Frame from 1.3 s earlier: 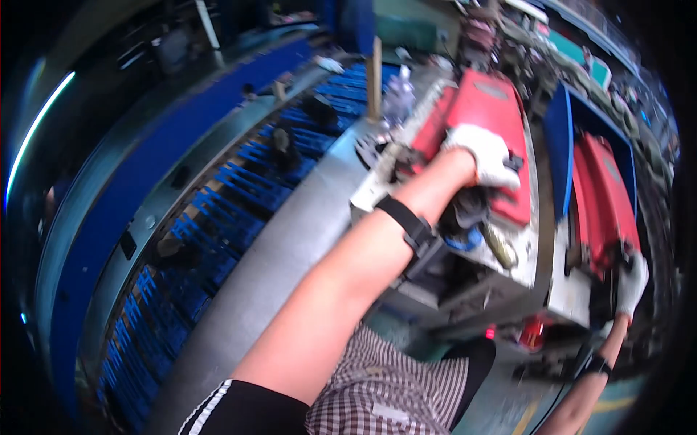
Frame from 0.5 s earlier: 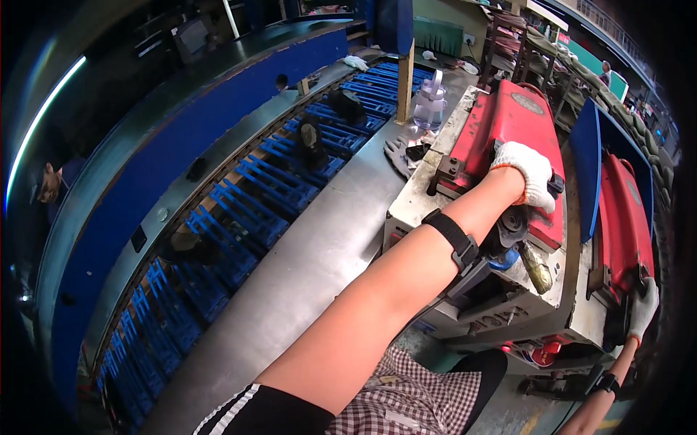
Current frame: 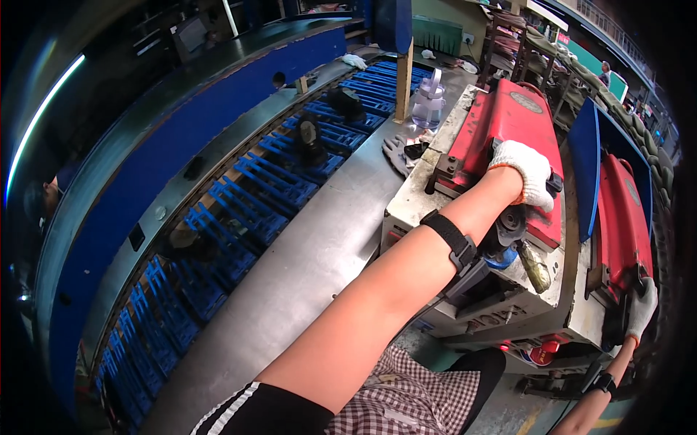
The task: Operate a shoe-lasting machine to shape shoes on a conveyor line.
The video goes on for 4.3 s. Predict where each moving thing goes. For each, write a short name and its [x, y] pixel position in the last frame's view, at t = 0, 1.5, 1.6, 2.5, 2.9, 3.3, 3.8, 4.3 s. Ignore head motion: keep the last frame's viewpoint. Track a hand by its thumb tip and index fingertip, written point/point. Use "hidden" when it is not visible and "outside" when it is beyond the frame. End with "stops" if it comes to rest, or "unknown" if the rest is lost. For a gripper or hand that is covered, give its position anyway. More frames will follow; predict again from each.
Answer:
red press lid with black handle: [518, 148] [519, 143] [520, 142] [515, 139] [517, 137] [541, 150] [563, 78] [550, 68]
tape-wrapped locking lever: [533, 266] [533, 266] [533, 266] [533, 266] [461, 255] [467, 253] stops
left hand: [545, 209]/[533, 185] [547, 207]/[527, 184] [550, 207]/[529, 185] [547, 203]/[528, 183] [543, 201]/[533, 183] [554, 130]/[572, 114] [565, 136]/[565, 81] [430, 160]/[455, 163]
right hand: [638, 289]/[643, 283] [638, 290]/[642, 284] [638, 290]/[642, 285] [615, 272]/[624, 255] [463, 265]/[477, 225] [518, 231]/[515, 211] [501, 155]/[512, 129] [556, 185]/[540, 168]

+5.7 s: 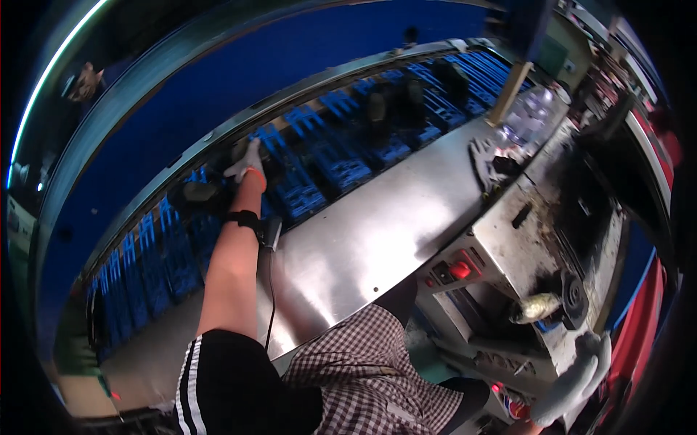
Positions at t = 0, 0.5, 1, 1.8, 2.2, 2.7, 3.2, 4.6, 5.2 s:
red press lid with black handle: [659, 152] [659, 152] [659, 152] [656, 175] [624, 217] [592, 196] stops
tape-wrapped locking lever: [536, 308] [536, 308] [536, 308] [536, 308] [536, 308] [530, 303] [567, 335] [567, 327] [566, 329]
black shoe on green last: [253, 158] [317, 192] [641, 278] [600, 214] hidden hidden hidden hidden hidden
left hand: [252, 139]/[221, 171] [272, 170]/[298, 166] [582, 209]/[591, 215] unknown
right hand: [593, 355]/[601, 335] [579, 336]/[586, 301] [627, 249]/[606, 217] [571, 190]/[589, 188] [523, 361]/[505, 344] [539, 310]/[519, 279] [578, 355]/[564, 344] [574, 319]/[573, 314] [574, 321]/[573, 317]

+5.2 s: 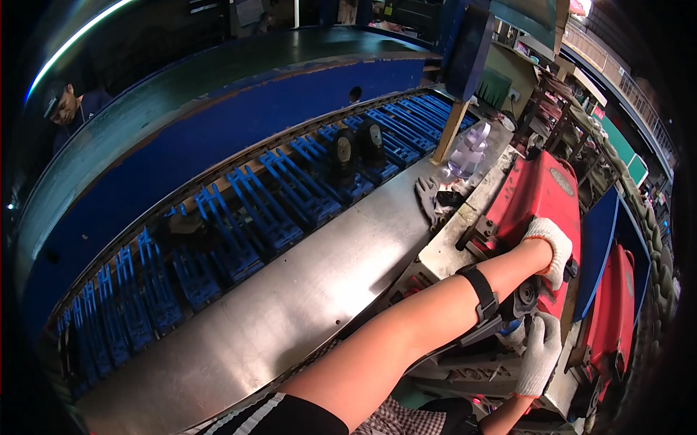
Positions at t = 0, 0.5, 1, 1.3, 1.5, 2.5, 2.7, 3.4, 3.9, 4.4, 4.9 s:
left hand: [548, 284]/[549, 262] [550, 283]/[551, 262] [550, 289]/[552, 264] [547, 286]/[548, 262] [550, 288]/[550, 264] [550, 285]/[548, 265] [550, 284]/[547, 265] [551, 286]/[550, 265] [555, 291]/[559, 267] [435, 314]/[475, 200] [434, 324]/[489, 225]
right hand: [538, 322]/[538, 319] [540, 323]/[538, 319] [542, 324]/[538, 320] [536, 324]/[534, 320] [538, 325]/[536, 322] [537, 324]/[535, 322] [536, 324]/[535, 321] [536, 324]/[534, 322] [540, 326]/[541, 318] [510, 341]/[572, 293] [496, 352]/[551, 303]

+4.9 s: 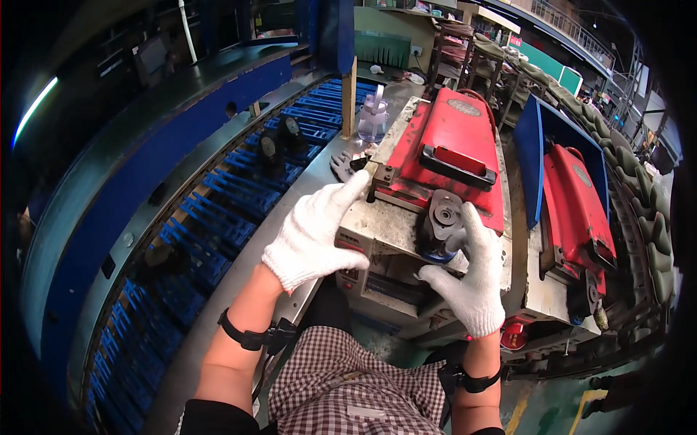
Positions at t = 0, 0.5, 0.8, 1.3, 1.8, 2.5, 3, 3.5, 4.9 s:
red press lid with black handle: [577, 212] [577, 212] [577, 212] [577, 212] [616, 172] [605, 159] stops
tape-wrapped locking lever: [468, 250] [468, 250] [468, 250] [468, 250] [468, 250] [468, 250] [481, 248] [500, 266] hidden
tape-wrapped locking lever: [600, 316] [600, 316] [593, 315] [577, 318] [586, 318] stops
black shoe on green last: hidden hidden hidden hidden [574, 226] [551, 241] [301, 210] [245, 165] [282, 151]
left hand: [358, 266]/[357, 164] [402, 275]/[417, 201] [465, 261]/[489, 209] [555, 279]/[571, 260] [615, 202]/[630, 178] [568, 270]/[538, 229] [290, 214]/[304, 204] [252, 163]/[229, 161] [253, 177]/[278, 169]
right hand: [427, 273]/[459, 209] [488, 262]/[510, 235] [603, 290]/[610, 287] [572, 324]/[584, 312] [577, 243]/[589, 224] [598, 273]/[572, 259] [481, 257]/[479, 226] [502, 261]/[500, 245] [465, 262]/[479, 243]

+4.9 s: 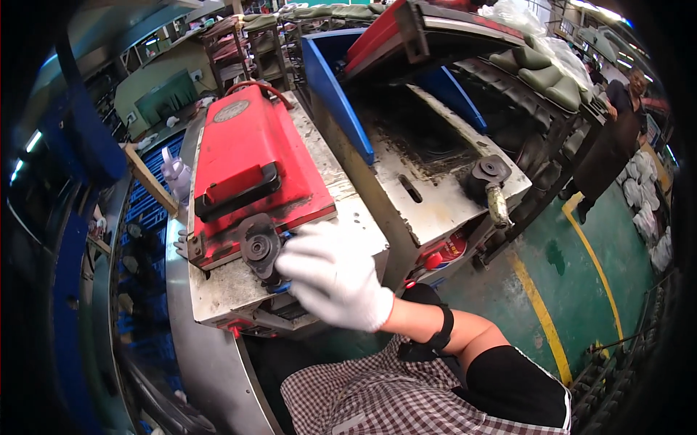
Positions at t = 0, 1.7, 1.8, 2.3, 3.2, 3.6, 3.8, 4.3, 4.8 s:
red press lid with black handle: [430, 33] [444, 75] [435, 97] [417, 103] stops
tape-wrapped locking lever: hidden hidden hidden [297, 266] [314, 244] [323, 239] stops
tape-wrapped locking lever: [498, 206] [498, 206] [501, 203] [512, 193] [524, 181] stops
left hand: [118, 345]/[128, 318] [442, 66]/[424, 27] [438, 108]/[424, 63] [425, 161]/[416, 119] [267, 189]/[253, 181] [292, 196]/[279, 202] stops
right hand: [300, 282]/[290, 262] [470, 146]/[463, 119] [490, 203]/[480, 167] [508, 210]/[504, 200] [328, 258]/[318, 223] [295, 261]/[286, 222] stops

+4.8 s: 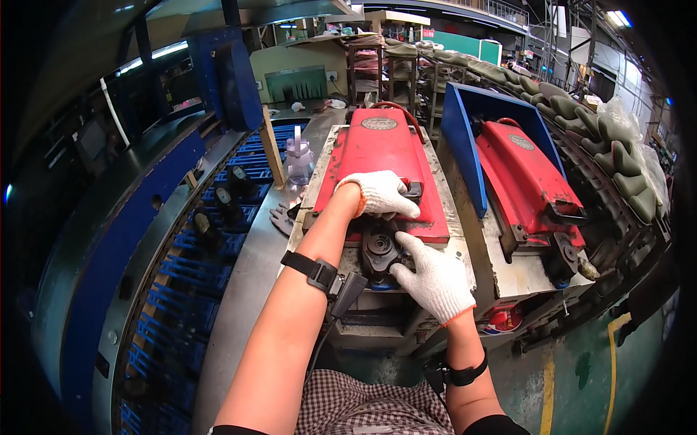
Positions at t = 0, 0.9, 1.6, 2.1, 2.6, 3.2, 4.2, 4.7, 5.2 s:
red press lid with black handle: [381, 163] [384, 161] [373, 165] [369, 164] [372, 166] [373, 163] [365, 170] [371, 163] [376, 164]
tape-wrapped locking lever: [415, 266] [420, 265] [428, 257] [431, 256] [430, 255] [430, 257] [423, 264] [431, 257] [437, 257]
right hand: [396, 268]/[404, 234] [399, 267]/[406, 235] [405, 265]/[409, 233] [409, 266]/[411, 233] [409, 266]/[411, 233] [408, 267]/[411, 234] [402, 270]/[404, 236] [412, 266]/[410, 232] [413, 266]/[414, 233]

